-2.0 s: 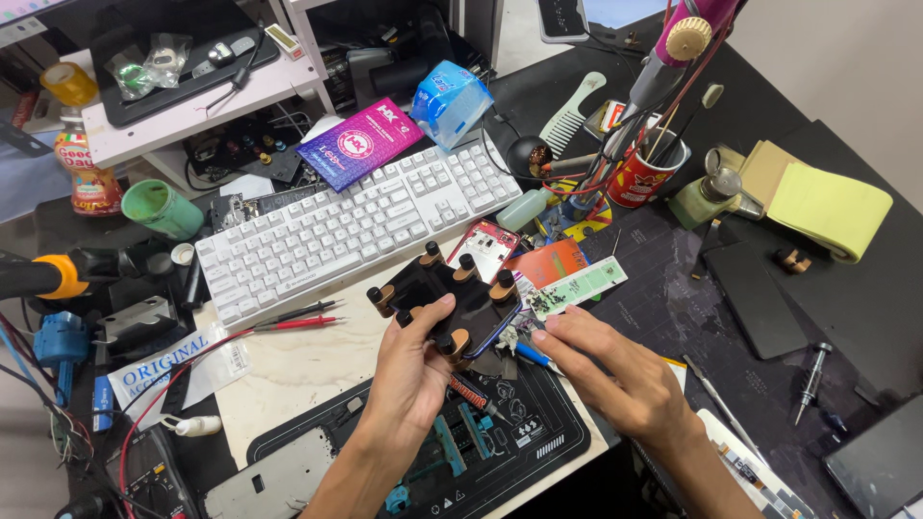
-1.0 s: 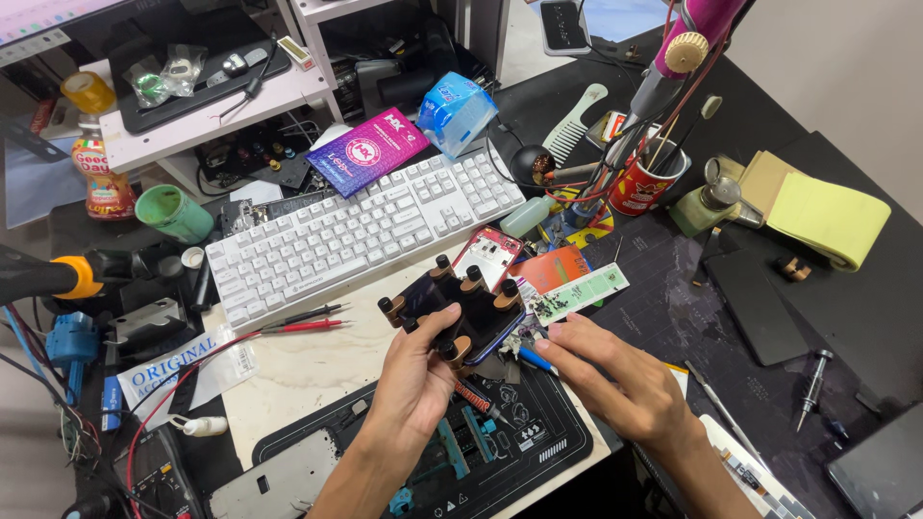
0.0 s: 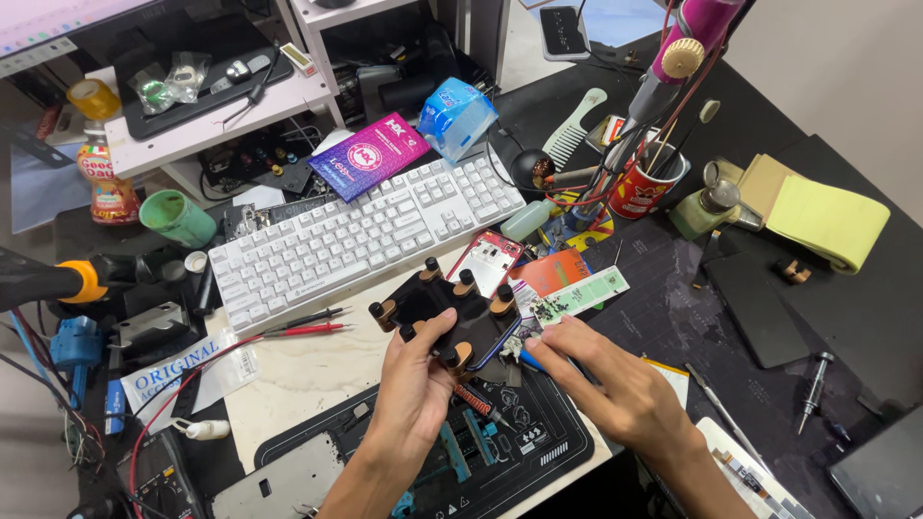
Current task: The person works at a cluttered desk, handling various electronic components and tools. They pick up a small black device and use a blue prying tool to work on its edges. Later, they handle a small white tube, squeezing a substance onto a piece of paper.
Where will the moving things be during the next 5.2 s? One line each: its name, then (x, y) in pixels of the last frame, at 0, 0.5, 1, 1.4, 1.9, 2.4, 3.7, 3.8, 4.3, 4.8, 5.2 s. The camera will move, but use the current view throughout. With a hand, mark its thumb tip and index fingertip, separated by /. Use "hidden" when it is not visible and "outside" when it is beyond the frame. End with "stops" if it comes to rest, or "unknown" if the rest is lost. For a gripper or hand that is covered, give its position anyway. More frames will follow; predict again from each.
black and blue phone with copper clamps: (444, 314) (443, 312) (470, 345) (471, 354) (475, 351) (474, 350) (468, 345) (469, 344) (470, 345) (468, 336) (417, 330)
left hand: (447, 315)/(445, 301) (446, 313)/(445, 305) (460, 342)/(473, 328) (469, 352)/(481, 338) (472, 346)/(483, 335) (471, 345)/(486, 331) (471, 340)/(473, 323) (469, 342)/(474, 325) (470, 343)/(477, 325) (465, 340)/(462, 314) (418, 339)/(396, 300)
right hand: (561, 369)/(538, 336) (547, 375)/(528, 349) (512, 418)/(518, 408) (505, 435)/(519, 441) (515, 451)/(515, 449) (518, 436)/(528, 442) (544, 456)/(553, 444) (540, 456)/(551, 444) (535, 448)/(547, 437) (536, 437)/(558, 446) (560, 387)/(580, 378)

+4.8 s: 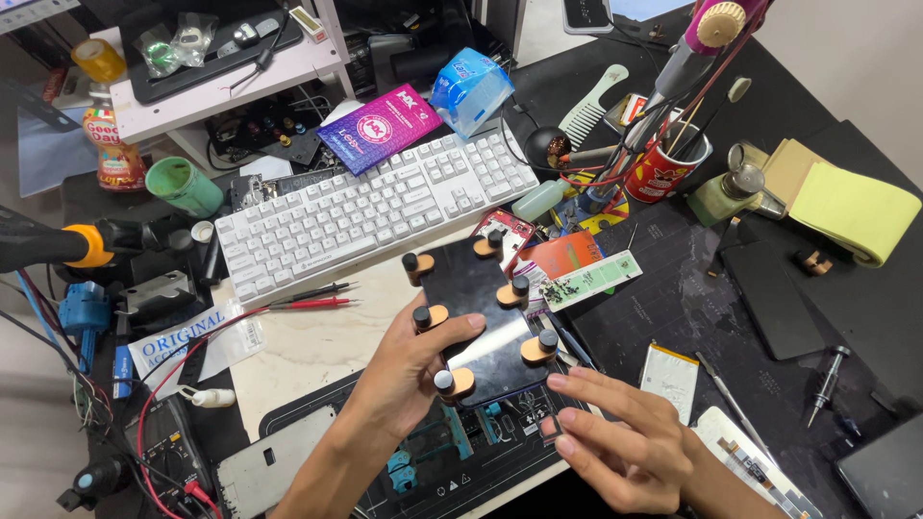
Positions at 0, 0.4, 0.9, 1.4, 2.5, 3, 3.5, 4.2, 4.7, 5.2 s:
black and blue phone with copper clamps: (477, 320) (425, 312) (407, 337) (411, 335) (417, 339) (417, 339) (425, 344) (416, 350) (412, 344) (427, 334)
left hand: (474, 324)/(471, 297) (426, 321)/(405, 281) (419, 350)/(379, 317) (428, 351)/(384, 318) (434, 351)/(392, 321) (434, 351)/(394, 323) (444, 355)/(401, 326) (436, 356)/(390, 333) (425, 355)/(387, 326) (433, 335)/(417, 312)
right hand: (544, 424)/(568, 434) (570, 374)/(592, 366) (555, 336)/(558, 340) (560, 336)/(563, 338) (559, 332)/(561, 332) (558, 336)/(564, 337) (544, 343)/(545, 347) (523, 350)/(515, 348) (516, 346)/(501, 323) (520, 344)/(512, 333)

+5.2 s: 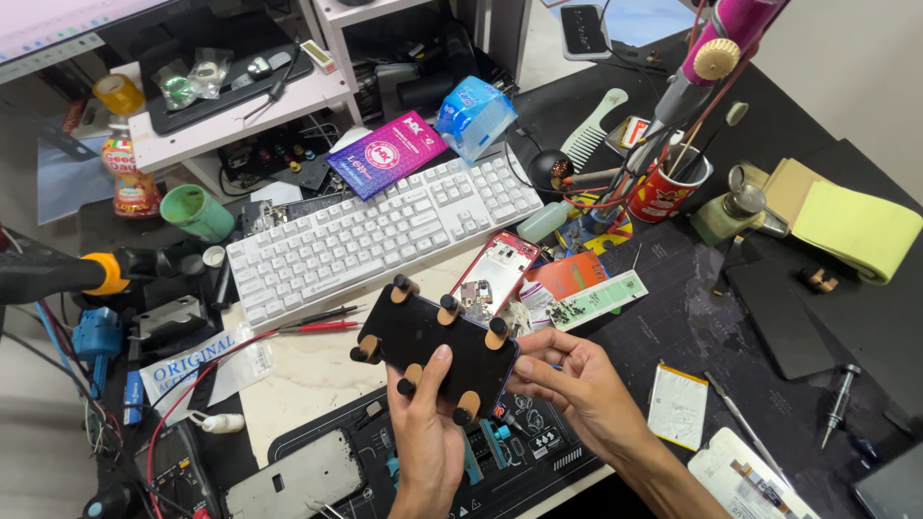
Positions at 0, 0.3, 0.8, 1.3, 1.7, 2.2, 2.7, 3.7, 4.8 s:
black and blue phone with copper clamps: (436, 350) (441, 347) (446, 345) (451, 348) (444, 348) (534, 350) (542, 411) (542, 428) (566, 447)
left hand: (441, 351)/(426, 329) (447, 352)/(428, 325) (447, 347)/(438, 324) (451, 354)/(440, 328) (452, 359)/(427, 327) (573, 504)/(573, 450) (548, 433)/(523, 364) (524, 441)/(516, 428) (555, 470)/(539, 454)
right hand: (527, 361)/(519, 350) (528, 361)/(522, 352) (542, 363)/(529, 350) (535, 367)/(528, 359) (523, 366)/(523, 356) (588, 353)/(582, 319) (545, 405)/(545, 370) (543, 433)/(549, 389) (596, 448)/(583, 423)

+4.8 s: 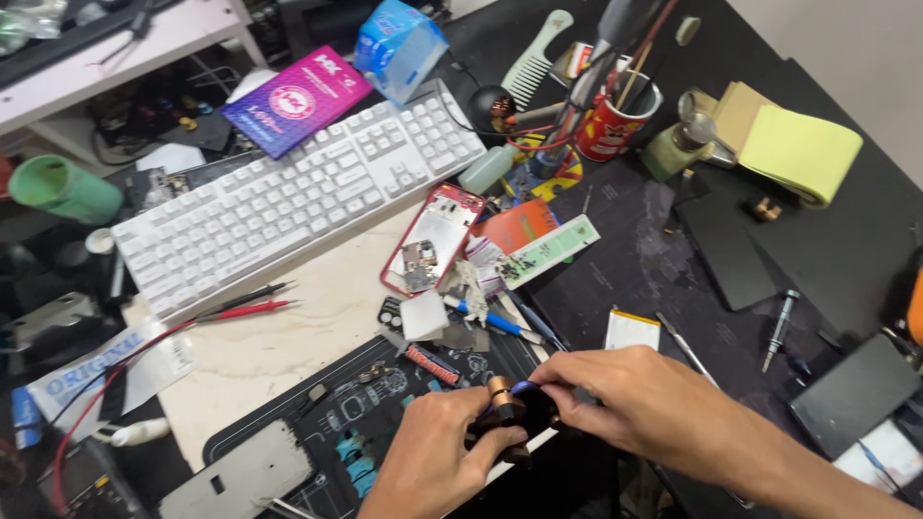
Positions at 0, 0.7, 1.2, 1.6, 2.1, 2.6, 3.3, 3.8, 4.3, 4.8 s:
black and blue phone with copper clamps: (525, 414) (561, 406) (563, 377) (572, 385) (563, 393) (556, 388) (562, 405) (558, 403) (545, 396) (556, 410)
left hand: (516, 438)/(499, 423) (560, 408)/(537, 395) (559, 386)/(557, 367) (567, 397)/(564, 379) (559, 406)/(555, 399) (547, 397)/(551, 386) (561, 411)/(553, 397) (553, 415)/(545, 398) (552, 404)/(540, 386) (566, 418)/(560, 391)
right hand: (555, 413)/(540, 387) (610, 214)/(590, 193) (612, 281)/(603, 259) (611, 356)/(605, 327) (607, 378)/(605, 360) (611, 386)/(604, 363) (646, 321)/(616, 334) (586, 387)/(576, 365) (575, 379)/(582, 355) (580, 375)/(583, 345)

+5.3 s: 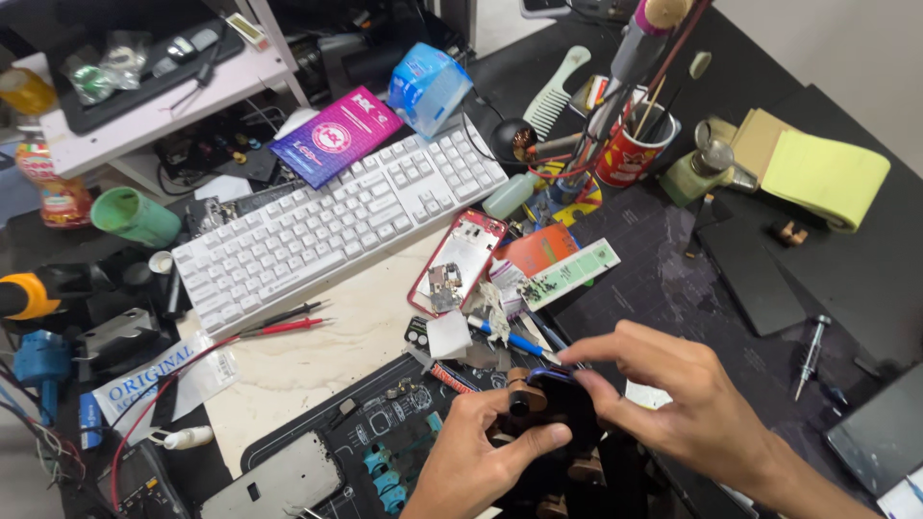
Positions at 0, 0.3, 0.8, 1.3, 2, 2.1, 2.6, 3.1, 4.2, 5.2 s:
black and blue phone with copper clamps: (560, 424) (557, 422) (558, 424) (563, 430) (549, 430) (550, 429) (577, 435) (619, 466) (562, 413) (561, 425)
left hand: (565, 437)/(564, 414) (561, 435)/(559, 413) (561, 437)/(558, 420) (563, 440)/(560, 420) (559, 440)/(555, 423) (558, 440)/(556, 418) (579, 455)/(574, 437) (612, 473)/(605, 459) (549, 427)/(558, 413) (551, 430)/(558, 400)
right hand: (584, 384)/(575, 359) (573, 404)/(563, 359) (571, 409)/(560, 372) (576, 411)/(568, 373) (571, 413)/(561, 378) (571, 417)/(558, 376) (626, 446)/(627, 374) (679, 322)/(664, 306) (609, 404)/(609, 384) (654, 282)/(661, 263)

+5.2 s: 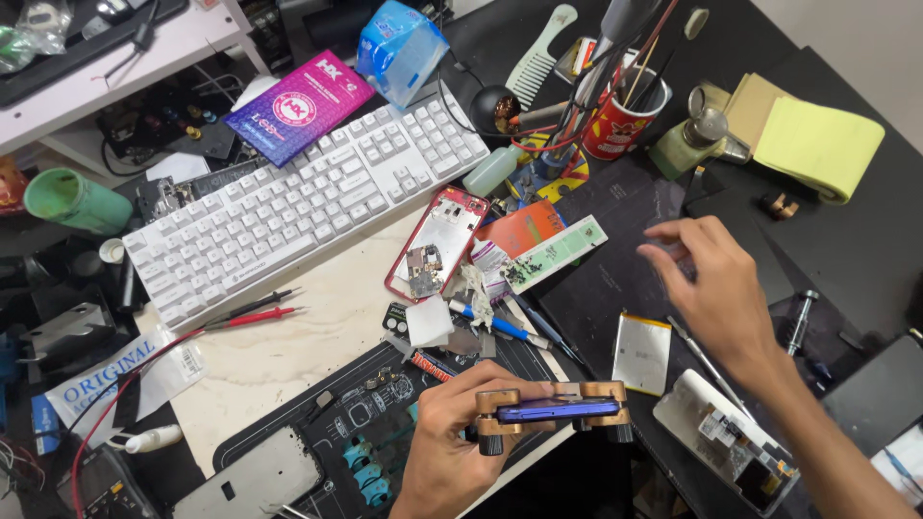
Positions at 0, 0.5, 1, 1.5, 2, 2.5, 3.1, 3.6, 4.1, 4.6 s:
black and blue phone with copper clamps: (554, 415) (546, 396) (547, 394) (545, 411) (538, 405) (550, 423) (555, 446) (550, 432) (554, 432) (547, 430)
left hand: (543, 421)/(551, 390) (543, 410)/(537, 392) (528, 409)/(527, 390) (534, 429)/(531, 399) (550, 407)/(540, 388) (551, 415)/(547, 397) (557, 450)/(569, 418) (555, 425)/(551, 408) (559, 429)/(549, 413) (551, 426)/(550, 412)
right hand: (647, 257)/(655, 236) (560, 412)/(566, 373) (564, 408)/(558, 364) (588, 418)/(572, 386) (568, 389)/(573, 367) (596, 352)/(568, 323) (600, 362)/(577, 336) (568, 361)/(551, 347) (563, 355)/(546, 344) (576, 366)/(552, 350)

